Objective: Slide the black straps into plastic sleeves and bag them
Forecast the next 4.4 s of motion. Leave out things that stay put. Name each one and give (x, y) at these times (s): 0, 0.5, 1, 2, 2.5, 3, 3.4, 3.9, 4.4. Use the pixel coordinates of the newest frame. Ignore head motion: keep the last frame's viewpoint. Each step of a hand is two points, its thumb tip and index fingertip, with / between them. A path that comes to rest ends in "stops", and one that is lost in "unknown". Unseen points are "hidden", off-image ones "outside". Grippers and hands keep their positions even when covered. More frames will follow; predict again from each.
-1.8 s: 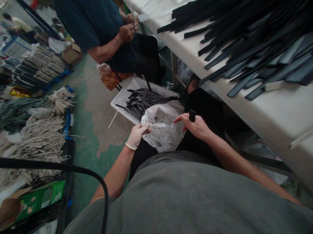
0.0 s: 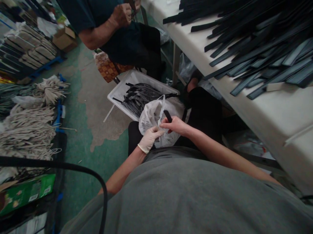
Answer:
black strap: (168, 116) (174, 115) (170, 123) (170, 119) (172, 119) (174, 119) (173, 123) (174, 121) (180, 121)
clear plastic sleeve: (162, 112) (164, 112) (165, 115) (160, 134) (162, 133) (166, 127) (165, 129) (134, 106) (68, 128)
left hand: (165, 131)/(161, 134) (166, 132)/(164, 132) (168, 135)/(166, 135) (164, 131)/(161, 139) (165, 130)/(162, 140) (165, 131)/(163, 132) (170, 138)/(169, 136) (127, 109)/(130, 115) (100, 130)/(105, 131)
right hand: (159, 127)/(163, 127) (164, 124)/(167, 125) (162, 131)/(166, 130) (164, 131)/(165, 130) (163, 129)/(166, 129) (165, 128)/(168, 129) (167, 128)/(168, 129) (168, 123)/(168, 127) (172, 123)/(178, 127)

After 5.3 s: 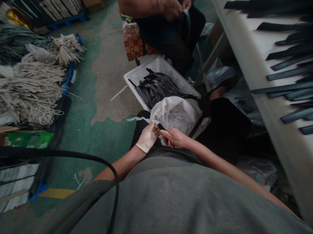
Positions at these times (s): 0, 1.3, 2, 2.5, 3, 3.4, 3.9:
black strap: (162, 128) (159, 122) (155, 120) (160, 125) (157, 120) (163, 123) (182, 128)
clear plastic sleeve: (144, 120) (139, 116) (129, 115) (141, 120) (147, 118) (145, 119) (144, 117)
left hand: (154, 120)/(155, 125) (152, 119)/(156, 120) (147, 116)/(151, 116) (153, 122)/(160, 121) (159, 120)/(161, 120) (156, 119)/(158, 120) (153, 118)/(153, 121)
right hand: (159, 131)/(166, 144) (167, 125)/(163, 114) (167, 122)/(162, 111) (164, 125)/(161, 118) (170, 127)/(165, 117) (172, 127)/(168, 115) (214, 140)/(207, 141)

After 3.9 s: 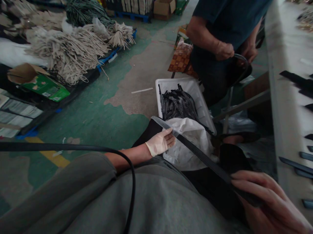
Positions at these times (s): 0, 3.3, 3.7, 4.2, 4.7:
right hand: (234, 184)/(228, 181) (264, 143)/(285, 137) (223, 164)/(222, 156) (218, 163)/(216, 156) (204, 156)/(198, 153)

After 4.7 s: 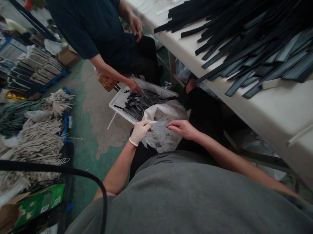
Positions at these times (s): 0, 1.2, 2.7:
clear plastic sleeve: (157, 124) (146, 110) hidden
left hand: (154, 123)/(154, 127) (164, 123)/(163, 124) unknown
right hand: (169, 126)/(167, 128) (145, 115)/(142, 119) (174, 83)/(169, 86)

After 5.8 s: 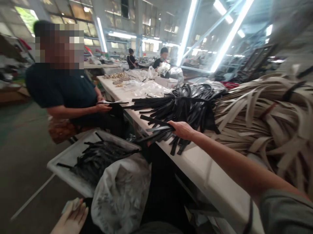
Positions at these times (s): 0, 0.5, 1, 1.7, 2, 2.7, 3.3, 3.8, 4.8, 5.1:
clear plastic sleeve: (68, 206) outside outside outside outside (63, 229) (73, 222) (68, 223) outside outside
black strap: (155, 121) (83, 215) (100, 224) (102, 217) (101, 220) (100, 223) (95, 216) (101, 222) outside outside
bunch of black straps: (157, 135) (99, 173) (112, 183) (110, 184) (110, 187) (100, 188) (94, 187) (117, 181) (127, 162) (131, 154)
left hand: (71, 204)/(71, 199) (60, 222)/(62, 229) outside (78, 225)/(80, 230) (84, 220)/(88, 224) (82, 218)/(89, 217) (89, 216)/(99, 212) (77, 216)/(82, 215) (70, 195)/(75, 188) (110, 210)/(118, 202)
right hand: (170, 130)/(167, 127) (101, 200)/(112, 195) (115, 213)/(122, 209) (115, 210)/(121, 210) (111, 218)/(123, 222) (105, 223)/(115, 223) (105, 221)/(114, 220) outside/(113, 231) (125, 198)/(127, 203) unknown

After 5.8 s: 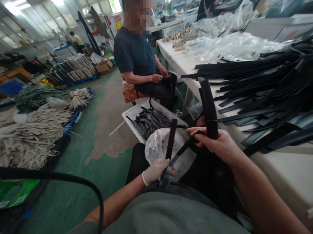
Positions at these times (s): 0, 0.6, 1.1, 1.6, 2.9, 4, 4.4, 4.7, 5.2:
clear plastic sleeve: (167, 175) (152, 122) hidden hidden hidden hidden hidden hidden hidden
black strap: (169, 166) (152, 122) hidden hidden hidden hidden hidden hidden hidden
bunch of black straps: (210, 110) (247, 99) (244, 116) (241, 133) (175, 144) (177, 152) (174, 151) (174, 151) (159, 152)
clear plastic sleeve: hidden hidden hidden (157, 150) (165, 144) (152, 144) (153, 145) (155, 147) (131, 141)
left hand: (170, 160)/(173, 168) (135, 109)/(133, 108) (166, 180)/(162, 175) (160, 151)/(160, 155) (171, 149)/(170, 145) (154, 140)/(156, 144) (155, 139)/(158, 142) (161, 143)/(161, 146) (138, 143)/(139, 144)
right hand: (194, 134)/(190, 133) (219, 105)/(215, 102) unknown

